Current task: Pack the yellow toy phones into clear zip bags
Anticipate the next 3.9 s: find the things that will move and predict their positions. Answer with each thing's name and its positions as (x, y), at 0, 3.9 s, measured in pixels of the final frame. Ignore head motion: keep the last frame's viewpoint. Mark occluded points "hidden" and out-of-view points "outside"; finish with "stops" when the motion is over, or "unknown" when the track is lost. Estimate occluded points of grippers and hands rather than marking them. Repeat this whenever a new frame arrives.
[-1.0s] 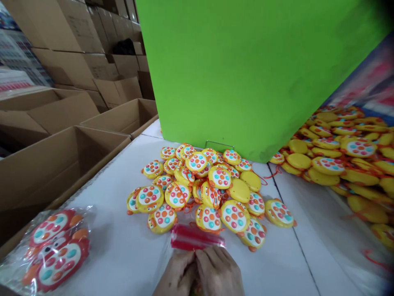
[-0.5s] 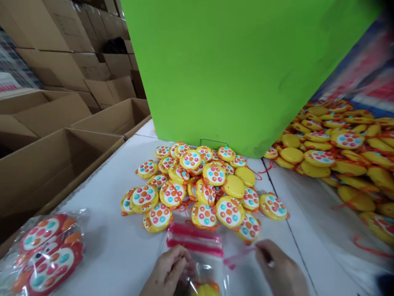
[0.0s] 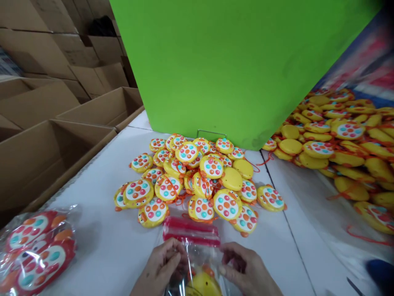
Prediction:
yellow toy phone: (245, 220) (179, 289)

